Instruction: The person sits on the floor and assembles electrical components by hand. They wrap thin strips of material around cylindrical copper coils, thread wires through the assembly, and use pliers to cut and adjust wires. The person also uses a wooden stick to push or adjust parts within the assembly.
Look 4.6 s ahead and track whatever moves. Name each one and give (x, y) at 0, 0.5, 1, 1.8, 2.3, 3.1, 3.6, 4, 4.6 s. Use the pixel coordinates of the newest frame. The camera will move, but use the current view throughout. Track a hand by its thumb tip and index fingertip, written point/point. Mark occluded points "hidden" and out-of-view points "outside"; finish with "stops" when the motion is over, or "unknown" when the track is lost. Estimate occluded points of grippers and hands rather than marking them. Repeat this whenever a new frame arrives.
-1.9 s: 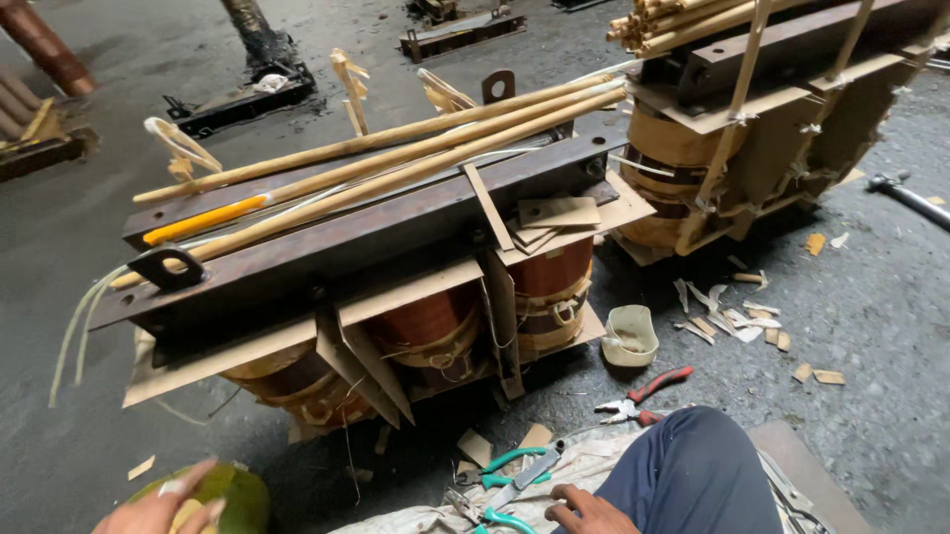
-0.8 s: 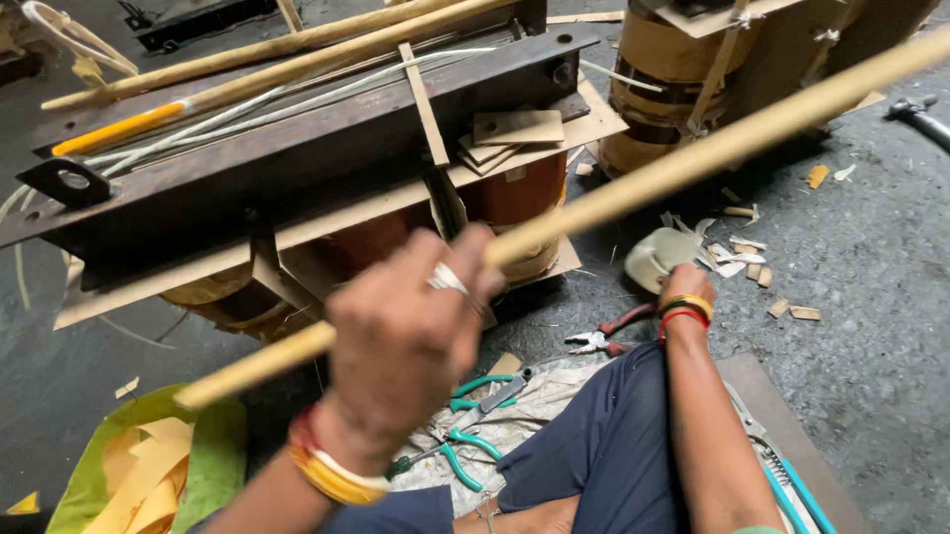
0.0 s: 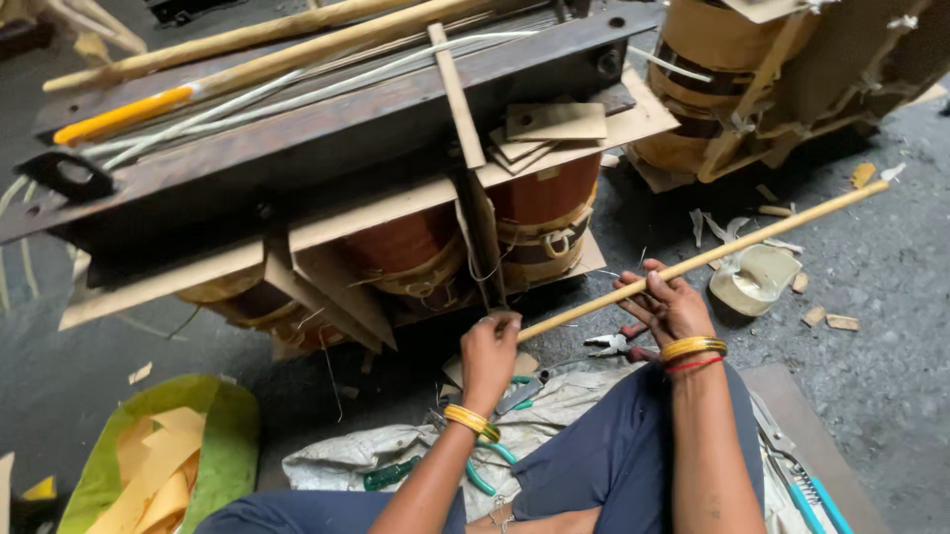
long wooden stick: (698, 261) (723, 278) (709, 267) (684, 265) (644, 270) (636, 281) (604, 273) (590, 277) (567, 283)
left hand: (514, 321)/(512, 319) (499, 309)/(486, 306) (485, 313)/(490, 301) (482, 321)/(480, 314) (483, 325)/(478, 319) (473, 321)/(463, 315) (475, 321)/(463, 312) (478, 318)/(463, 307) (489, 322)/(471, 309)
right hand: (655, 275)/(648, 266) (673, 272)/(670, 271) (659, 266)/(657, 265) (638, 265)/(635, 265) (613, 267)/(608, 271) (690, 251)/(679, 252) (656, 239)/(655, 246) (638, 248)/(628, 255) (614, 259)/(606, 267)

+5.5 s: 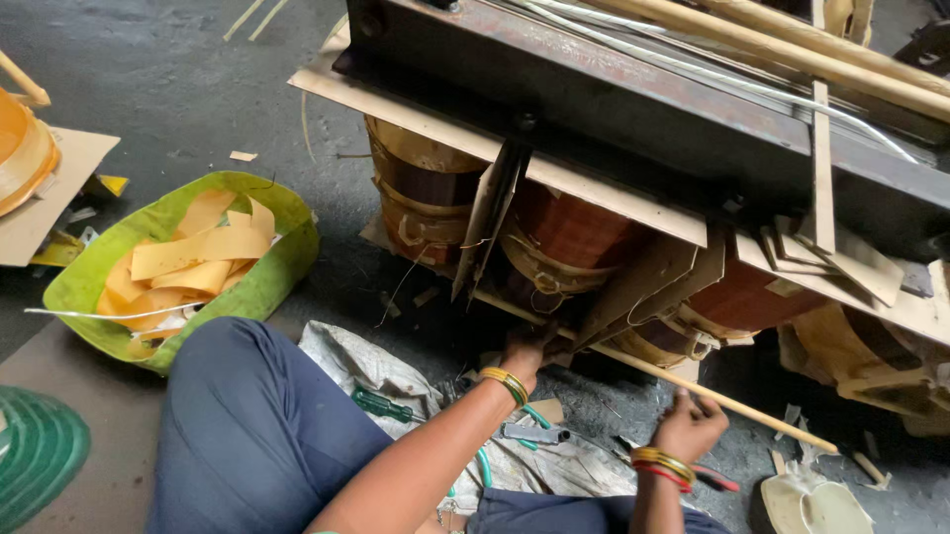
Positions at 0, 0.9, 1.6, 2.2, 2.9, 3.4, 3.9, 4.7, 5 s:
long wooden stick: (653, 369) (644, 370) (635, 364) (642, 368) (641, 367) (639, 370) (643, 369) (622, 351) (603, 340)
left hand: (555, 326)/(553, 324) (552, 324)/(550, 324) (547, 323)/(546, 323) (552, 321)/(549, 326) (542, 322)/(545, 322) (541, 320)/(539, 321) (539, 317)/(532, 319) (448, 314)/(445, 293) (457, 317)/(458, 298)
right hand: (691, 384)/(697, 387) (566, 362)/(569, 346) (571, 353)/(589, 338) (585, 360)/(598, 346) (571, 346)/(589, 339) (571, 360)/(571, 347) (574, 357)/(576, 357) (495, 319)/(491, 295) (482, 312)/(484, 286)

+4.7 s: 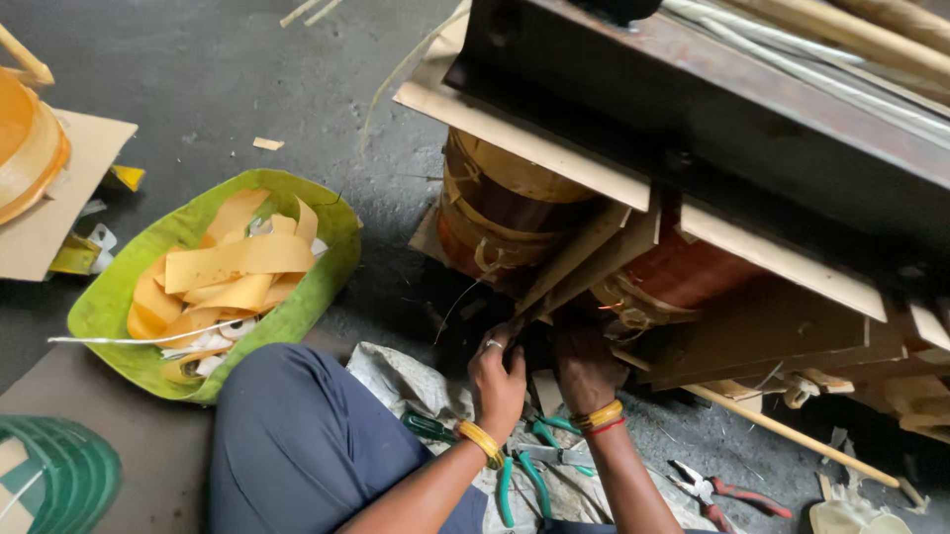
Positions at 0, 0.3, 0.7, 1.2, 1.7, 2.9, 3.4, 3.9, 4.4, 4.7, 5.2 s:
long wooden stick: (710, 396) (692, 384) (693, 384) (698, 383) (706, 387) (725, 390) (704, 402) (688, 393) (689, 400) (708, 405) (727, 398)
left hand: (517, 347)/(513, 324) (524, 348)/(524, 327) (518, 331)/(512, 315) (530, 327)/(519, 314) (534, 326)/(520, 324) (565, 360)/(563, 347) (545, 332)/(547, 318) (556, 327)/(553, 315) (513, 344)/(510, 341) (515, 337)/(505, 328) (527, 333)/(520, 330)
right hand: (558, 348)/(556, 322) (544, 338)/(548, 311) (566, 344)/(570, 323) (573, 348)/(571, 326) (569, 341)/(569, 324) (567, 356)/(573, 336) (601, 374)/(611, 350) (594, 365)/(605, 343) (577, 352)/(577, 340) (575, 355)/(578, 344) (586, 351)/(586, 337)

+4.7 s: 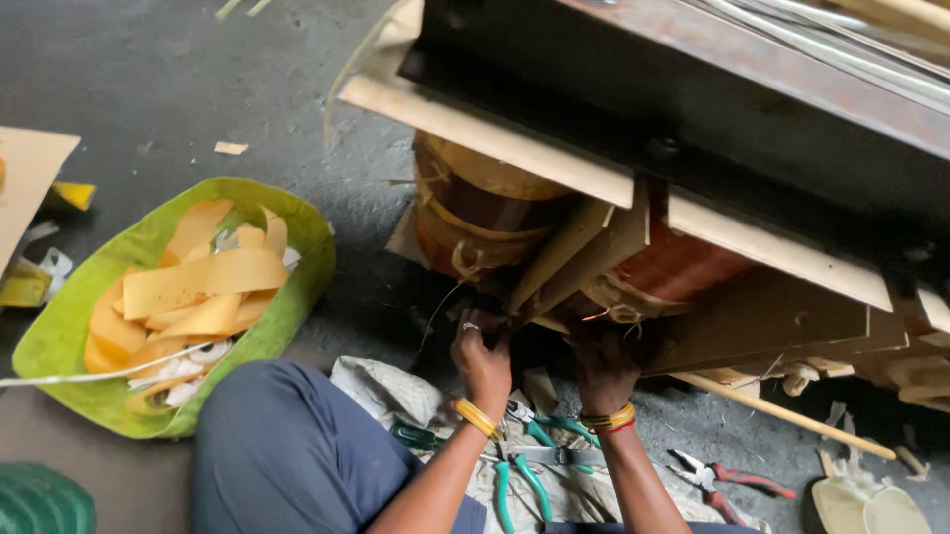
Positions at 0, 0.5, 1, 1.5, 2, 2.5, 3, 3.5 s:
long wooden stick: (708, 386) (726, 377) (702, 376) (737, 389) (711, 373) (746, 375) (735, 379) (738, 375)
left hand: (509, 330)/(499, 321) (521, 324)/(514, 322) (553, 350)/(535, 322) (530, 327)/(515, 314) (527, 325)/(535, 306) (530, 333)/(533, 323) (531, 326)/(512, 310) (533, 324)/(519, 316)
right hand: (571, 343)/(574, 332) (582, 338)/(581, 324) (578, 346)/(584, 329) (646, 402)/(662, 384) (673, 387)/(681, 375) (629, 376)/(637, 360) (574, 354)/(571, 329) (576, 340)/(573, 314)

